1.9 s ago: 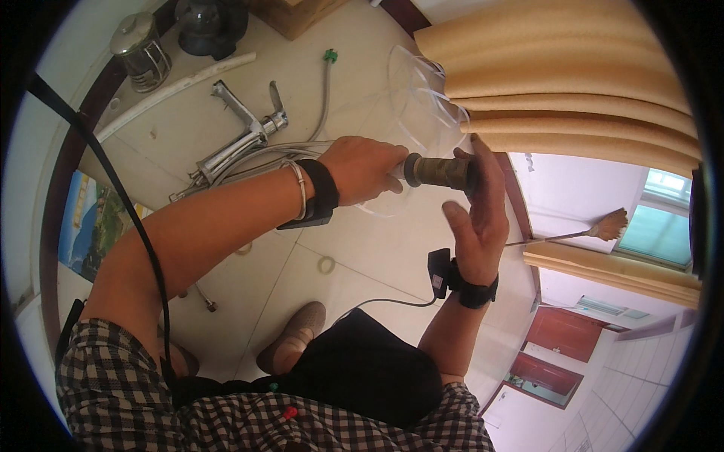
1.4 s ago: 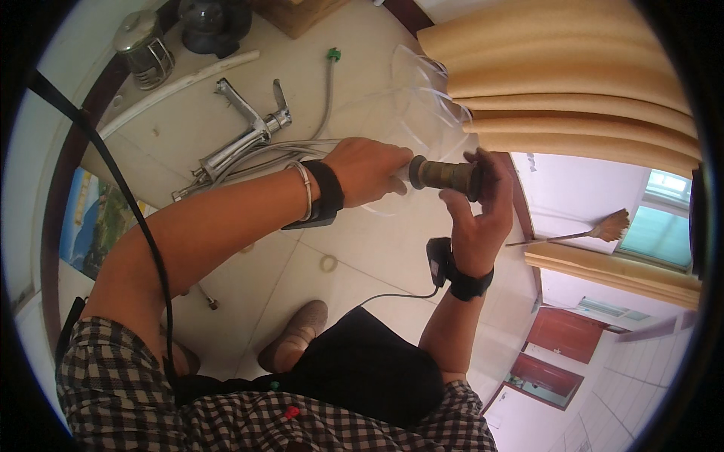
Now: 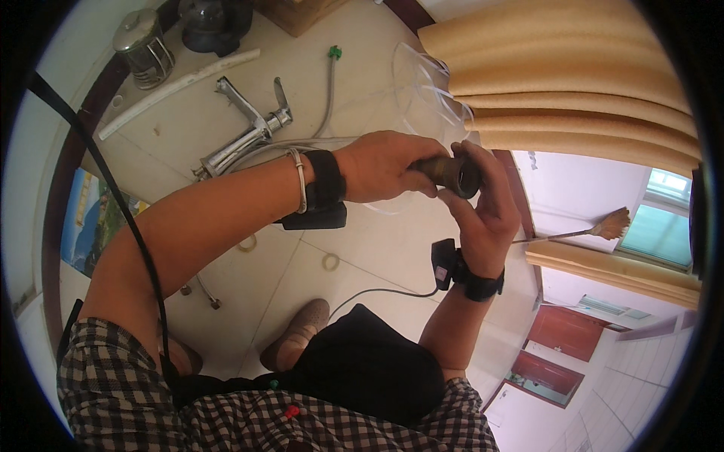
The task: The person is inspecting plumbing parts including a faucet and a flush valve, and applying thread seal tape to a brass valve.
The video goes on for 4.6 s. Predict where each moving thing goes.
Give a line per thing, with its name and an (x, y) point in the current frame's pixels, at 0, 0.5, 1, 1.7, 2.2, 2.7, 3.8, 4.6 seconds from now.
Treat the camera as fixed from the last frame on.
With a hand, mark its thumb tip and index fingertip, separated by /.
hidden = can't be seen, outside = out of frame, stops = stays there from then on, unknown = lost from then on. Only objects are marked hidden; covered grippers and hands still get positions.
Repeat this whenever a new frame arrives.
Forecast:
left hand: (434, 193)/(443, 167) (432, 181)/(438, 157) (432, 193)/(437, 170) (439, 192)/(443, 170) (437, 187)/(439, 172) (436, 188)/(444, 166) (438, 190)/(446, 164) (443, 202)/(443, 182)
right hand: (440, 196)/(469, 151) (456, 181)/(493, 143) (437, 196)/(470, 159) (447, 193)/(474, 152) (456, 189)/(468, 147) (461, 184)/(479, 146) (462, 182)/(483, 155) (463, 180)/(480, 162)

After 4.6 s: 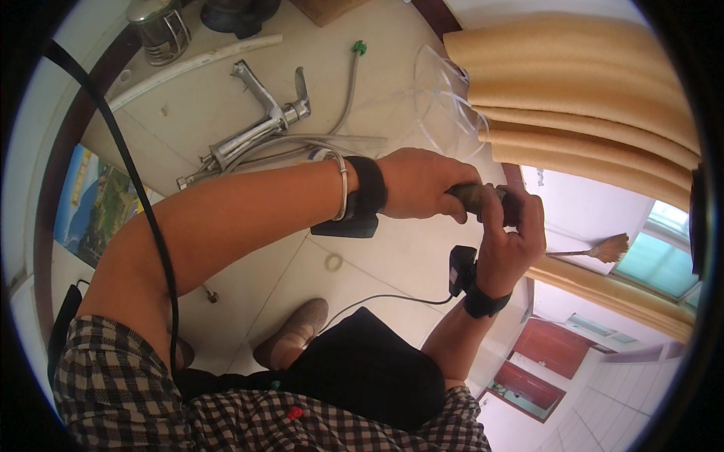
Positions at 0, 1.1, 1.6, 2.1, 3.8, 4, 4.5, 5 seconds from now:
brass threaded pipe fitting: (468, 197) (467, 180) (467, 192) (469, 196) (468, 182) (467, 185) (468, 186) (467, 177)
brass flanged hex nut: (498, 203) (492, 184) (491, 197) (495, 202) (491, 187) (491, 190) (493, 193) (492, 181)
left hand: (464, 218)/(463, 197) (465, 204)/(464, 181) (464, 214)/(467, 190) (466, 215)/(466, 194) (466, 206)/(467, 184) (465, 208)/(463, 188) (467, 210)/(466, 188) (463, 201)/(467, 175)
right hand: (484, 198)/(503, 182) (497, 202)/(514, 173) (489, 192)/(500, 185) (492, 192)/(510, 171) (487, 197)/(505, 174) (498, 198)/(518, 169) (486, 196)/(503, 181) (492, 194)/(510, 171)

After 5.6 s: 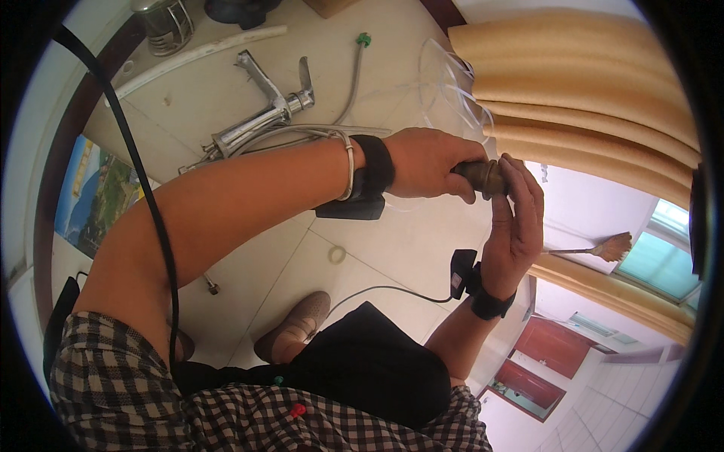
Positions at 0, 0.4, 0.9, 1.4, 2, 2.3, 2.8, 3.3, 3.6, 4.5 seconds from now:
brass flanged hex nut: (496, 179) (497, 190) (498, 194) (494, 194) (496, 194) (496, 181) (497, 178) (496, 184) (496, 184) (496, 174)
left hand: (474, 198)/(475, 174) (471, 206)/(469, 184) (472, 208)/(472, 185) (467, 210)/(473, 185) (471, 207)/(471, 184) (474, 199)/(473, 175) (469, 197)/(474, 170) (469, 201)/(473, 175) (468, 205)/(474, 179) (470, 196)/(476, 168)
right hand: (498, 195)/(508, 164) (510, 194)/(548, 169) (515, 193)/(534, 170) (499, 187)/(515, 169) (509, 191)/(525, 170) (497, 196)/(518, 168) (499, 192)/(521, 168) (503, 189)/(530, 165) (486, 189)/(510, 170) (502, 192)/(522, 163)

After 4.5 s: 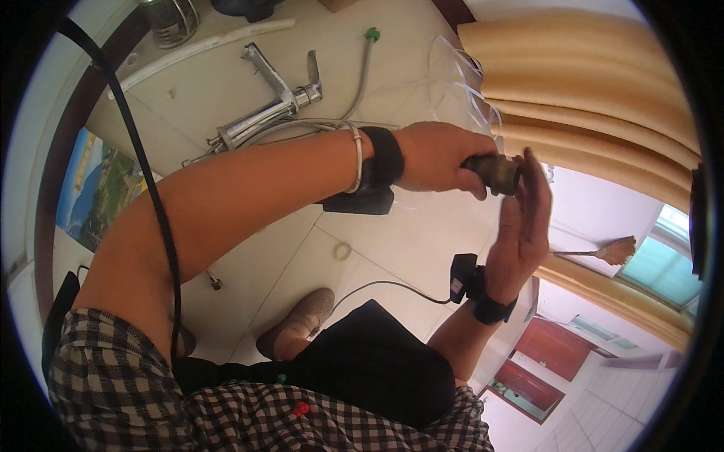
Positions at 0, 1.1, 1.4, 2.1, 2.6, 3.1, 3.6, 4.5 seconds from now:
brass threaded pipe fitting: (483, 168) (483, 182) (483, 179) (478, 184) (477, 177) (482, 172) (482, 179) (481, 182)
brass flanged hex nut: (508, 174) (506, 190) (506, 183) (503, 192) (501, 183) (506, 177) (505, 184) (503, 191)
left hand: (480, 195)/(486, 167) (481, 208)/(479, 182) (480, 205)/(484, 178) (477, 209)/(479, 186) (475, 205)/(481, 179) (478, 197)/(485, 172) (478, 205)/(485, 180) (481, 209)/(482, 185)
right hand: (514, 193)/(534, 163) (517, 190)/(536, 168) (504, 190)/(522, 165) (495, 189)/(513, 167) (496, 192)/(522, 168) (501, 193)/(528, 166) (500, 191)/(526, 166) (510, 193)/(537, 167)

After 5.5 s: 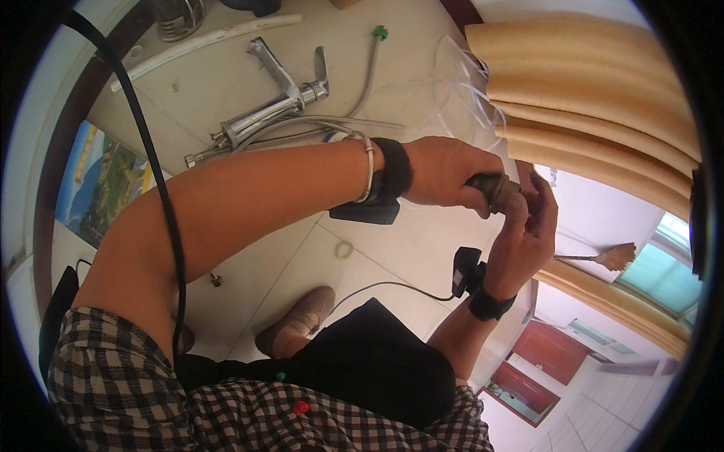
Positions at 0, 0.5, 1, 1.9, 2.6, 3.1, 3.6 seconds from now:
brass threaded pipe fitting: (486, 188) (473, 173) (442, 108) (367, 29) (302, 144) (354, 172) (387, 187)
brass flanged hex nut: (507, 194) (502, 190) (451, 105) (373, 14) (311, 144) (370, 186) (403, 196)
white and blue toilet fill valve: hidden hidden (554, 225) (407, 208) (394, 233) stops
left hand: (486, 214)/(486, 190) (468, 200)/(485, 176) (436, 132)/(452, 114) outside/(384, 38) (307, 160)/(295, 153) (346, 189)/(363, 164) (377, 206)/(401, 181)
right hand: (508, 195)/(531, 178) (483, 182)/(516, 173) (372, 169)/(407, 131) (369, 187)/(370, 191) (371, 207)/(372, 204) (398, 187)/(377, 171) (404, 204)/(410, 177)

